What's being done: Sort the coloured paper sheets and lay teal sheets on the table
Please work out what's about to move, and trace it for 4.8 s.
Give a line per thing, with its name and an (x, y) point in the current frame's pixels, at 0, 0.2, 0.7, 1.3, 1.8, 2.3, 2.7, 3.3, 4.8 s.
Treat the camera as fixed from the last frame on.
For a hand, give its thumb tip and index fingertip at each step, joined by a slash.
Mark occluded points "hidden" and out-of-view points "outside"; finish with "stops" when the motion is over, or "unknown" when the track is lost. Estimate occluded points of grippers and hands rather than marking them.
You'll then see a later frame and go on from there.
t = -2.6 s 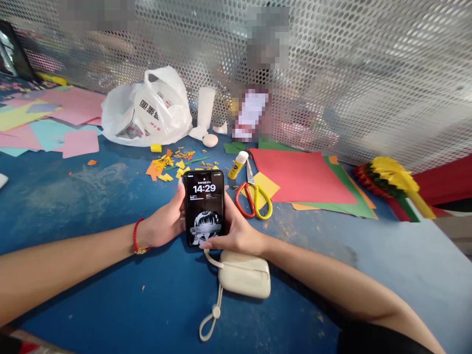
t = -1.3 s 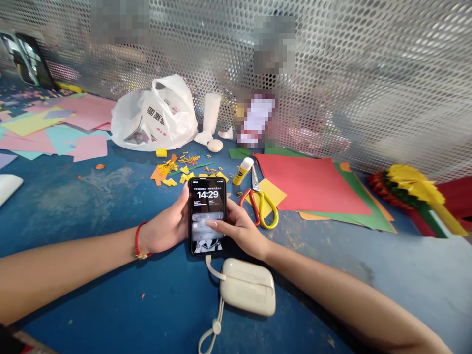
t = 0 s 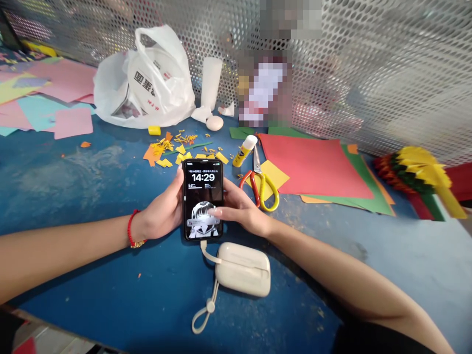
left hand: (187, 164)/(215, 174) (186, 164)/(213, 171) (189, 163)/(218, 172) (188, 165)/(217, 174) (188, 164)/(209, 171) (184, 162)/(213, 175) (191, 164)/(214, 175) (190, 167)/(208, 169) (173, 154)/(207, 168)
right hand: (207, 213)/(200, 182) (200, 232)/(200, 184) (207, 206)/(200, 177) (200, 210)/(200, 177) (192, 242)/(214, 160) (199, 227)/(210, 163) (205, 211)/(205, 169) (207, 209)/(203, 164) (197, 261)/(211, 159)

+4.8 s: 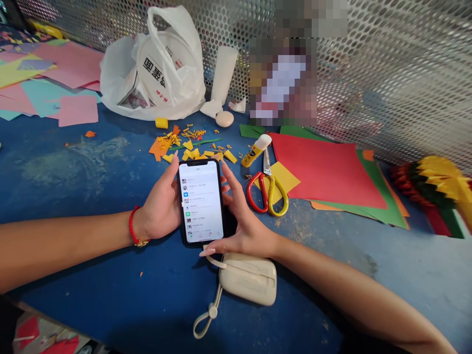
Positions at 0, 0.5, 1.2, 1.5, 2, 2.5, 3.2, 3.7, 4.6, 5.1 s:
black smartphone: (201, 203) (201, 203) (200, 203) (202, 202) (214, 209) (215, 211) (210, 210) stops
left hand: (181, 150)/(216, 166) (200, 167)/(216, 170) (200, 165)/(213, 175) (199, 162)/(215, 173) (208, 211)/(224, 170) (206, 212)/(222, 169) (204, 172)/(219, 174) (204, 171)/(216, 176) (201, 166)/(218, 159) (182, 167)/(212, 157)
right hand: (203, 267)/(221, 157) (202, 257)/(220, 157) (201, 252)/(220, 160) (202, 241)/(223, 161) (225, 187)/(228, 161) (213, 206)/(225, 161) (212, 207)/(222, 161) (212, 206)/(223, 162) (218, 202)/(222, 160) (210, 228)/(222, 160)

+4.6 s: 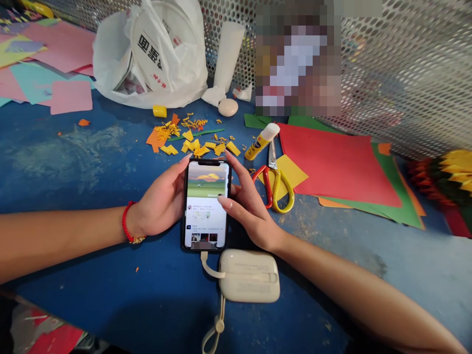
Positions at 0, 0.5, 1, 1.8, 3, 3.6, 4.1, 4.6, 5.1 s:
left hand: (200, 157)/(219, 151) (180, 159)/(212, 148) (198, 156)/(221, 143) (187, 156)/(221, 150) (189, 146)/(221, 153) (188, 146)/(222, 154) (187, 140)/(221, 152) stops
right hand: (218, 197)/(223, 152) (208, 225)/(224, 151) (204, 218)/(223, 150) (226, 192)/(223, 151) (211, 217)/(221, 153) (210, 220)/(222, 153) stops

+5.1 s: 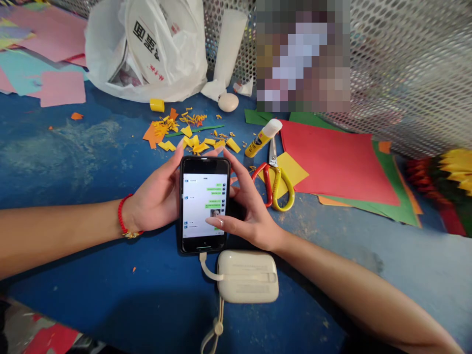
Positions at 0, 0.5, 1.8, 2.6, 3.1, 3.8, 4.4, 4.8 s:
black smartphone: (204, 205) (204, 204) (204, 204) (204, 204) (204, 204) (200, 203) (194, 206) (185, 170)
cream power bank with strap: (248, 276) (248, 276) (248, 276) (248, 276) (248, 276) (248, 276) (248, 276) (239, 281)
left hand: (183, 136)/(220, 148) (184, 137)/(220, 148) (191, 141)/(223, 152) (185, 138)/(221, 150) (198, 157)/(218, 152) (180, 142)/(216, 149) (180, 144)/(214, 144) (146, 97)/(189, 93)
right hand: (206, 221)/(220, 151) (211, 211)/(222, 151) (219, 198)/(219, 150) (210, 205)/(220, 149) (218, 203)/(221, 150) (196, 233)/(224, 145) (187, 236)/(227, 148) (187, 249)/(182, 214)

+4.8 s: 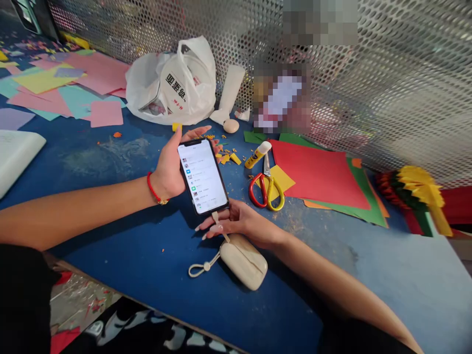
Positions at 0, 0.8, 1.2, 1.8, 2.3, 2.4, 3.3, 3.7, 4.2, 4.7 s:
black smartphone: (203, 176) (201, 152) (190, 184) stops
cream power bank with strap: (243, 262) (234, 245) (235, 247) (234, 246) (234, 244) (234, 245) (243, 224) (246, 218) (332, 159) (343, 162)
left hand: (180, 125)/(210, 123) (183, 78)/(222, 90) (181, 132)/(212, 141) (164, 138)/(206, 140) (190, 137)/(210, 148) (189, 139)/(210, 150) (191, 142)/(207, 149) (193, 143)/(207, 150) (191, 141)/(210, 149) (187, 138)/(207, 154)
right hand: (210, 228)/(200, 208) (228, 205)/(224, 200) (237, 257)/(231, 253) (237, 270)/(228, 255) (217, 307)/(238, 266) (221, 308)/(239, 265) (203, 258)/(209, 218) (242, 232)/(245, 204) (322, 184)/(349, 141) (332, 155)/(346, 162)

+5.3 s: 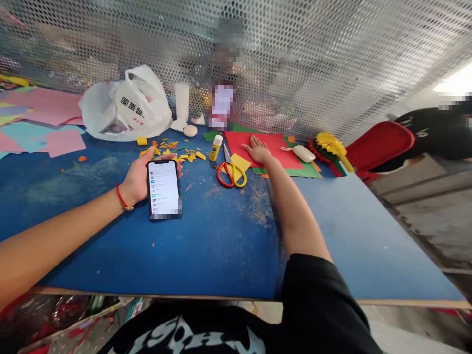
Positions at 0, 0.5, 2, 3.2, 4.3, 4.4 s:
black smartphone: (164, 189) (165, 191) (164, 190) (275, 147) stops
left hand: (155, 147)/(174, 155) (160, 148)/(173, 152) (161, 148)/(174, 154) (252, 204)/(257, 191) (264, 156)/(261, 159) (257, 154)/(258, 155)
right hand: (242, 145)/(248, 138) (226, 143)/(222, 135) unknown

